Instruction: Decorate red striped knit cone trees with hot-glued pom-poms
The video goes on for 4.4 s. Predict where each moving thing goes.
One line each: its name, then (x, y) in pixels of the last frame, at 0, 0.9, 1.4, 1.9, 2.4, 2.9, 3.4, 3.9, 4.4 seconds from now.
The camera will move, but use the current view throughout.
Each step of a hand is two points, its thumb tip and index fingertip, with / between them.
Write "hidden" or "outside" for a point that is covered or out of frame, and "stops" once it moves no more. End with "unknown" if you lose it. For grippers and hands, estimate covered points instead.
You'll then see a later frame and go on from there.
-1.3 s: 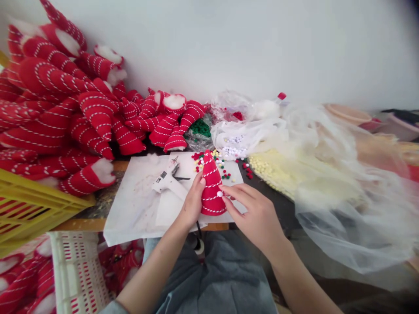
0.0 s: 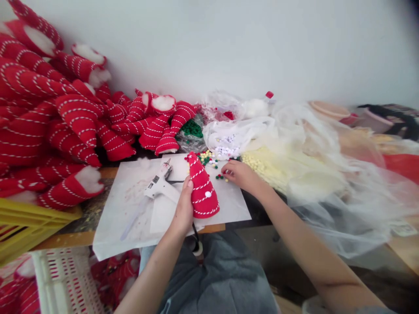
red pom-pom: (223, 174) (209, 182) (218, 189) (226, 196) (214, 193) (221, 193) (215, 212) (211, 214) (216, 207)
right hand: (226, 174)/(222, 175) (209, 181)/(206, 180) (208, 190)/(202, 192) (224, 196)/(228, 190) (214, 192)/(215, 194) (222, 195)/(222, 197) (214, 213)/(212, 220) (212, 211)/(208, 215) (221, 200)/(216, 201)

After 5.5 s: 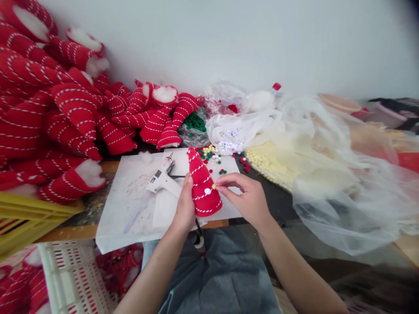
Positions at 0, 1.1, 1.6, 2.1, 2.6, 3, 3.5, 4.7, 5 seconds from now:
yellow pom-pom: hidden hidden hidden (204, 199) (200, 197) (199, 196) (195, 196) hidden (196, 196)
right hand: (217, 186)/(215, 185) (219, 159)/(216, 160) (218, 161)/(215, 159) (206, 200)/(198, 204) (206, 195)/(202, 201) (231, 156)/(223, 155) (221, 157)/(217, 156) (217, 152)/(210, 151) (214, 150)/(208, 149)

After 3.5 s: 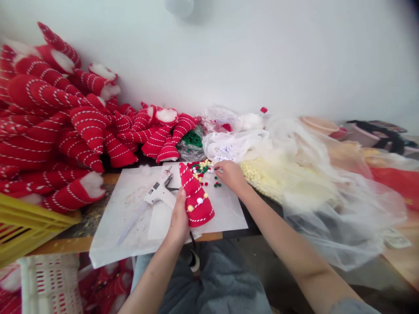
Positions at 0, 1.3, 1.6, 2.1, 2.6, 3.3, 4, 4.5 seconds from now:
red striped knit cone tree: (196, 197) hidden (197, 198) (199, 199) (200, 198) (200, 197) (202, 201) (204, 201)
white pom-pom: (200, 201) hidden (201, 200) (204, 202) (206, 202) (205, 201) (210, 203) (212, 204)
yellow pom-pom: (191, 208) hidden (192, 208) (195, 209) (197, 209) (195, 208) (201, 210) (203, 211)
green pom-pom: hidden hidden (202, 188) (204, 188) (206, 188) (205, 188) (210, 190) (212, 190)
yellow pom-pom: hidden hidden (207, 162) (197, 179) (193, 179) (196, 178) (201, 180) (204, 180)
green pom-pom: hidden hidden hidden hidden hidden (215, 184) (194, 172) (196, 173)
right hand: (216, 170)/(213, 170) (213, 166)/(206, 164) (210, 164)/(205, 163) (198, 179)/(198, 175) (195, 180)/(193, 179) (215, 187)/(213, 187) (194, 171)/(192, 171) (199, 171)/(195, 173)

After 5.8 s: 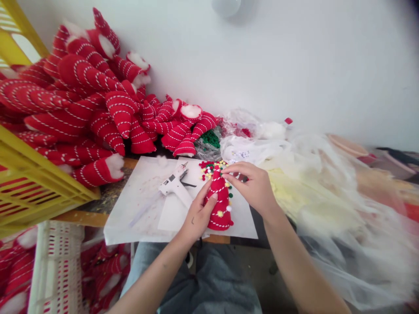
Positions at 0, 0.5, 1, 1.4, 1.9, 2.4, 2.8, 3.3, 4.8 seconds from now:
red striped knit cone tree: (219, 203) (220, 201) (220, 201) (220, 201) (220, 202) (219, 200) (220, 200) (218, 200) (212, 196)
white pom-pom: (228, 208) (230, 208) (230, 208) (230, 208) (230, 208) (229, 206) (227, 206) (226, 206) (217, 203)
yellow pom-pom: (220, 214) (221, 213) (221, 213) (222, 213) (222, 213) (221, 211) (221, 212) (216, 210) (208, 205)
green pom-pom: (230, 195) (231, 195) (231, 195) (231, 195) (231, 195) (230, 194) (229, 193) (228, 192) (221, 190)
yellow pom-pom: (227, 184) (229, 184) (229, 184) (229, 185) hidden hidden hidden (223, 182) (213, 179)
green pom-pom: (222, 173) (224, 174) (225, 173) (225, 173) (227, 175) (224, 172) (227, 175) (220, 171) (210, 168)
left hand: (216, 192)/(213, 178) (216, 193)/(213, 176) (217, 193)/(214, 175) (217, 193)/(214, 175) (216, 193)/(216, 178) (215, 192)/(213, 175) (215, 192)/(216, 177) (211, 190)/(212, 178) (202, 187)/(207, 181)
right hand: (225, 174)/(220, 175) (232, 181)/(229, 181) (231, 186)/(228, 186) (231, 185)/(229, 185) (227, 185)/(222, 188) (231, 193)/(228, 194) (224, 197)/(222, 200) (231, 203)/(230, 204) (215, 213)/(215, 217)

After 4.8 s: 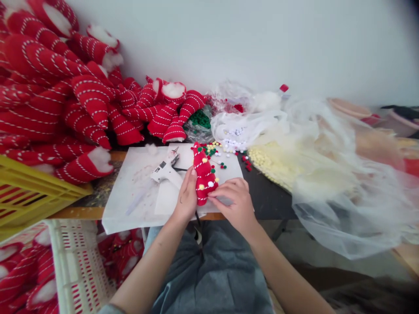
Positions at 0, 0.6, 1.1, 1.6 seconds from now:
yellow pom-pom: (201, 187) (207, 189) (209, 191) (201, 189)
yellow pom-pom: (204, 160) (211, 162) (213, 163) (206, 159)
green pom-pom: (200, 150) (208, 151) (211, 152) (201, 149)
left hand: (192, 170)/(199, 164) (200, 170)/(200, 162) (202, 172)/(202, 160) (195, 169)/(198, 162)
right hand: (208, 193)/(208, 197) (227, 176)/(224, 176) (218, 174)/(216, 174) (259, 167)/(250, 162)

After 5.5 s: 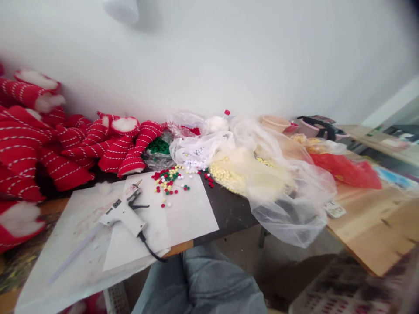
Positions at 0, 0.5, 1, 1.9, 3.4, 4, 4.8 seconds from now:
small white rounded case: hidden hidden (238, 245) (182, 220) (185, 227) stops

